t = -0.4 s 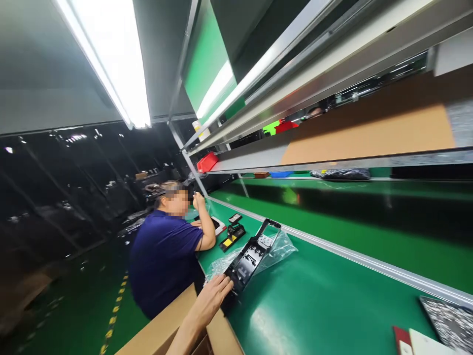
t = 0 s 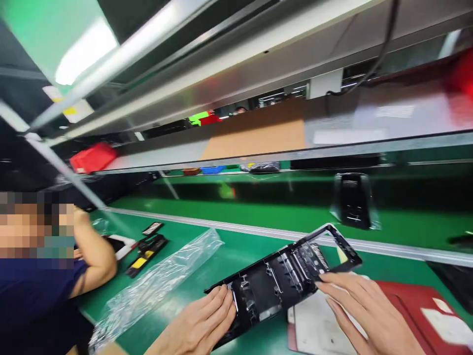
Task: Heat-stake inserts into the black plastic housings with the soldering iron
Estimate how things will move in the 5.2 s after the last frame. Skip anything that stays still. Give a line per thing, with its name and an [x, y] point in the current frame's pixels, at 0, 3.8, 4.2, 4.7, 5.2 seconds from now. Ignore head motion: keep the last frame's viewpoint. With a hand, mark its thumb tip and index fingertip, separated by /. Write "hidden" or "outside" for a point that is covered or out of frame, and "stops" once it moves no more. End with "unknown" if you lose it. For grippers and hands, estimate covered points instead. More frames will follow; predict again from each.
black plastic housing: [285, 281] [362, 317] [375, 320] stops
yellow-handled soldering iron: [464, 241] [464, 241] [464, 241] outside outside
left hand: [222, 325]/[237, 306] [307, 257]/[309, 263] [307, 256]/[309, 262] [307, 248]/[313, 253] [366, 315]/[374, 322]
right hand: [335, 307]/[318, 289] [445, 302]/[433, 296] outside outside unknown

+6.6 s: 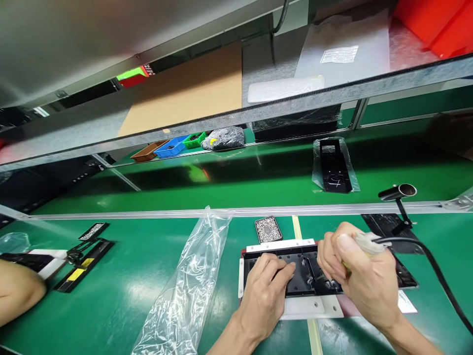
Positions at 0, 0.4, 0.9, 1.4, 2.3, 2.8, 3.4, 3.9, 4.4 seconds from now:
yellow-handled soldering iron: [353, 252] [331, 249] [323, 254] [321, 258] [321, 256] [317, 256] stops
left hand: [284, 272]/[298, 266] [280, 272]/[294, 266] [277, 272]/[292, 266] [257, 234]/[264, 231] [270, 226]/[267, 229] [301, 252]/[305, 254] [302, 263]/[302, 264] [303, 267]/[299, 266] [303, 268]/[298, 268]
right hand: [330, 227]/[346, 264] [316, 229]/[328, 258] [331, 238]/[313, 238] [317, 232]/[328, 257] [318, 231]/[331, 258] [319, 229]/[333, 259] [318, 227]/[329, 257] [318, 227]/[330, 257] [315, 224]/[331, 256]

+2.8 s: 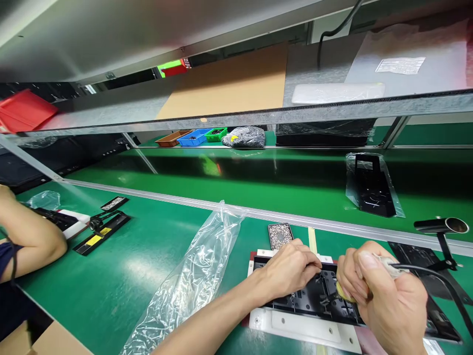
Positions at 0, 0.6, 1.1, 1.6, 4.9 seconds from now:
left hand: [317, 268]/[321, 272] [317, 280]/[316, 282] [318, 286]/[313, 283] [317, 286]/[311, 285] unknown

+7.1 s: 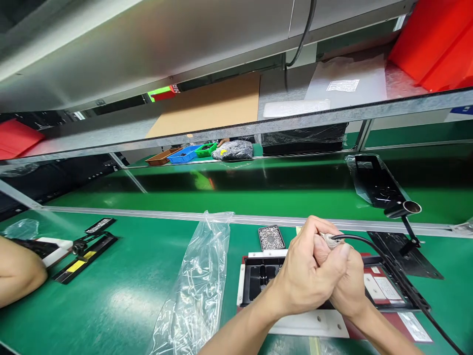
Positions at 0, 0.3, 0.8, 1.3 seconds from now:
left hand: [346, 249]/[338, 238] [348, 249]/[340, 239] [378, 266]/[344, 233] [306, 216]/[325, 215]
right hand: [304, 241]/[307, 258] [304, 240]/[307, 259] [303, 236]/[323, 265] [313, 231]/[324, 263]

